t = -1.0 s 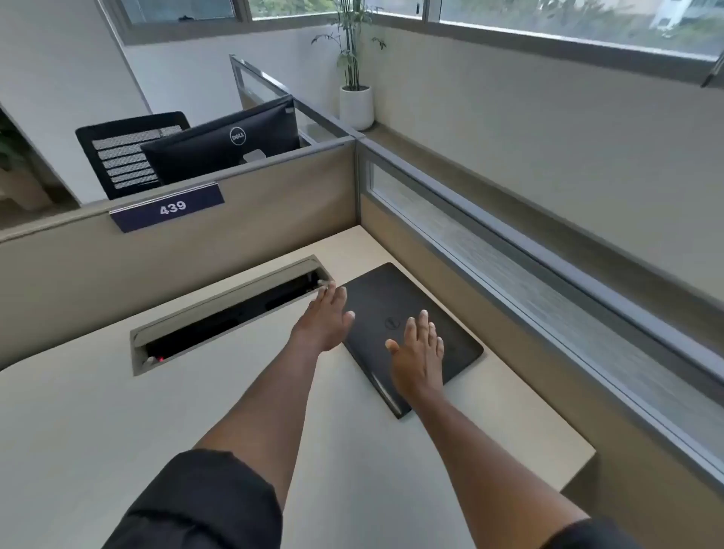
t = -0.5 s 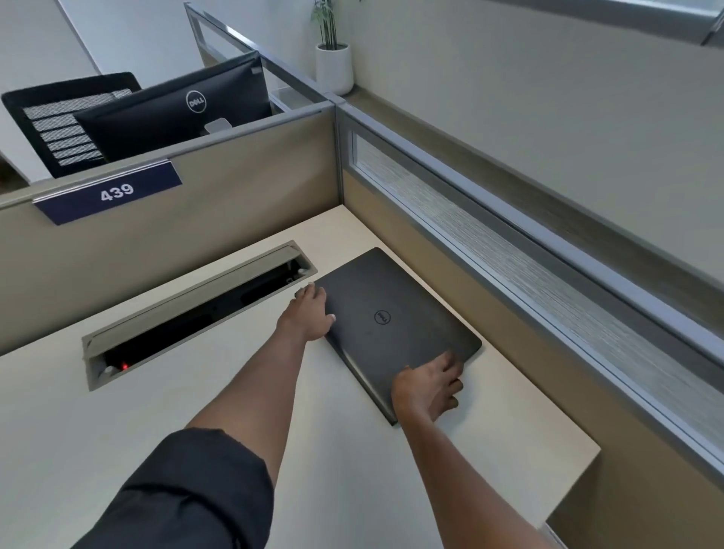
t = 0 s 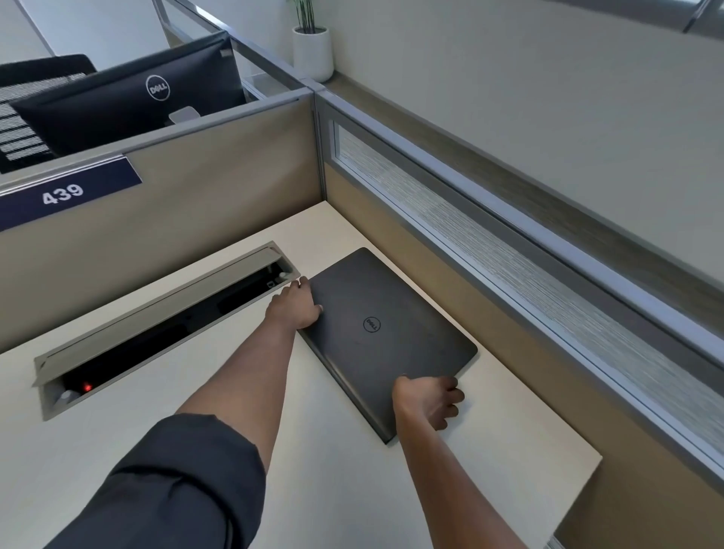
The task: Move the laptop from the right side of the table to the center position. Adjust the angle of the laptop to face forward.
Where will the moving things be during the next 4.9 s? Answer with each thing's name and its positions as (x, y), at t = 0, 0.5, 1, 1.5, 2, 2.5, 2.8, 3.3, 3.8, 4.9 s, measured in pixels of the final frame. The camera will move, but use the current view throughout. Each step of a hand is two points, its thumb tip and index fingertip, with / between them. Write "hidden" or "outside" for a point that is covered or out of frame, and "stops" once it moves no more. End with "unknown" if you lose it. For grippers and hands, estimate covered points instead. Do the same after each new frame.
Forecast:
dark gray Dell laptop: (377, 331) (376, 331) (370, 347) (309, 384) (186, 475) (163, 485) (161, 482) (162, 480) (150, 494) (160, 485)
left hand: (319, 307)/(301, 288) (324, 302)/(299, 290) (310, 318)/(272, 318) (232, 399)/(190, 420) (110, 547)/outside outside outside outside outside (180, 541)/outside
right hand: (406, 385)/(444, 388) (409, 375)/(443, 390) (422, 370)/(439, 384) (376, 370)/(390, 366) (267, 405)/(272, 407) (241, 404)/(251, 405) (240, 404)/(251, 405) (244, 407)/(266, 399) (240, 399)/(260, 370) (143, 421)/(153, 396)

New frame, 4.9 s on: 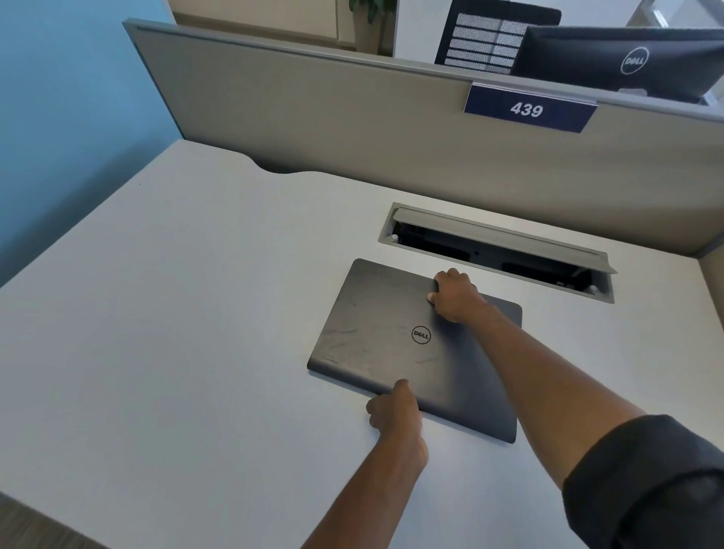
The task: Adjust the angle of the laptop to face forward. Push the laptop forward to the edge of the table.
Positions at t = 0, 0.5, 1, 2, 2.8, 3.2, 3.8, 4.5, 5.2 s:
dark gray Dell laptop: (419, 342) (425, 342) (425, 338) (426, 324) (431, 321) stops
left hand: (408, 386)/(395, 398) (399, 377)/(375, 373) (385, 316)/(366, 301) (437, 288)/(437, 270) (433, 318)/(431, 286) (390, 356)/(359, 316) (349, 374)/(338, 325) (347, 365)/(342, 316) (363, 359)/(346, 319)
right hand: (430, 294)/(442, 285) (458, 303)/(474, 302) (477, 346)/(488, 358) (424, 370)/(423, 385) (429, 384)/(433, 412) (492, 390)/(522, 383) (494, 406)/(516, 378) (495, 412)/(519, 382) (484, 402)/(518, 382)

